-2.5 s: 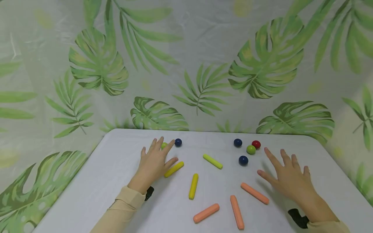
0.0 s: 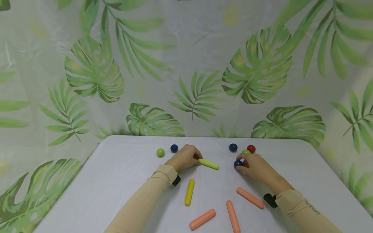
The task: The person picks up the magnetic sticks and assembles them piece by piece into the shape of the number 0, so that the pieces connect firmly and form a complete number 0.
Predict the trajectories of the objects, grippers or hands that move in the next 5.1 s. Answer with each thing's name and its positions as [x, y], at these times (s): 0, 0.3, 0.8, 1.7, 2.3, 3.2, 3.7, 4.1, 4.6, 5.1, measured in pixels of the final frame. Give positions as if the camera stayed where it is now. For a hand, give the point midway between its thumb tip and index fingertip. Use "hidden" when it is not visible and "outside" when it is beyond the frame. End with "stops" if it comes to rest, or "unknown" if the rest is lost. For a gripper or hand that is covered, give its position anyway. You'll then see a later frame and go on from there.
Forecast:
lime green magnetic stick: [209, 164] [207, 163] [204, 160] [204, 157] stops
dark blue magnetic ball: [238, 164] [238, 163] [231, 162] [222, 158] stops
left hand: [204, 162] [203, 161] [200, 159] [199, 157] [200, 156] [201, 156] [196, 152] [184, 143] [178, 144] [179, 146]
right hand: [238, 164] [238, 162] [232, 161] [223, 157] stops

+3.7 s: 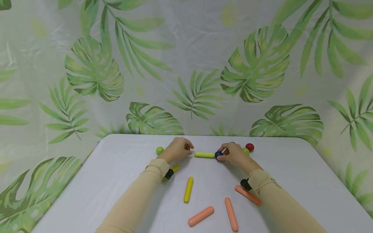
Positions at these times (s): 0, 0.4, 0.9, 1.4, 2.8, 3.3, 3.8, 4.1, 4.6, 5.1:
dark blue magnetic ball: [173, 147] [173, 147] [174, 146] [174, 146] [184, 151] [188, 154] stops
left hand: [195, 151] [183, 142] [177, 142] [179, 145] [188, 150] [192, 153] stops

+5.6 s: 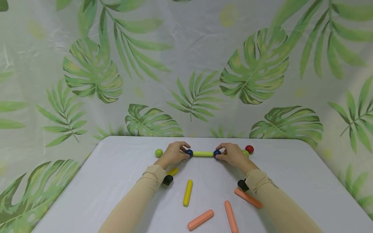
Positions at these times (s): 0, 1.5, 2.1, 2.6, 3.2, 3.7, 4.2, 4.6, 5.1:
yellow magnetic stick: [171, 173] [169, 176] [169, 176] [174, 174] [181, 168] [184, 166] stops
left hand: [193, 152] [171, 177] [170, 179] [175, 175] [183, 169] [186, 167] stops
right hand: [218, 153] [191, 151] [190, 152] [191, 152] [191, 153] [191, 153] [191, 152] [191, 152] [199, 147]

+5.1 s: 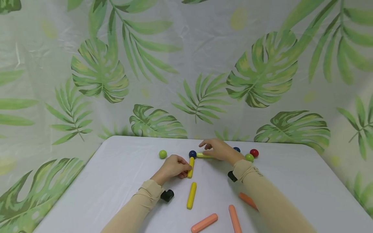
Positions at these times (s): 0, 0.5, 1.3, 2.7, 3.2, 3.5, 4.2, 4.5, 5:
dark blue magnetic ball: [237, 150] [237, 151] [236, 152] [228, 155] [215, 166] [208, 171] [200, 178] [199, 178] [197, 176]
left hand: [192, 167] [192, 157] [195, 150] [199, 151] stops
right hand: [203, 149] [224, 144] [236, 150] [229, 156] [217, 166] [210, 171] [201, 178] [200, 178] [199, 176]

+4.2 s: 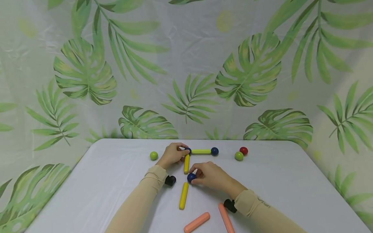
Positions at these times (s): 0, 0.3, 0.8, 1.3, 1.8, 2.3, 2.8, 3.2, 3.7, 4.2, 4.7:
left hand: [191, 149] [191, 149] [192, 149] [192, 149] [191, 149] [189, 159] [190, 173] stops
right hand: [193, 177] [192, 177] [190, 176] [189, 175] [190, 176] [192, 186] [188, 195] [188, 197] [191, 202] [189, 198] [188, 195]

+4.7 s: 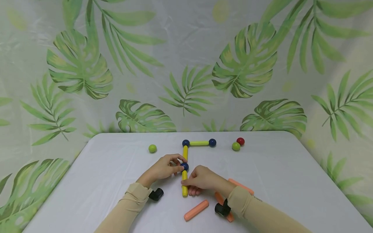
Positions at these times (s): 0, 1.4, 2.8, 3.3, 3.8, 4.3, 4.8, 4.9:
lime green magnetic ball: [236, 146] [236, 146] [232, 147] [217, 156] [199, 183] [189, 200] [187, 205] [187, 203]
right hand: [187, 186] [228, 149] [233, 147] [219, 156] [201, 183] [190, 200] [188, 204] [187, 203]

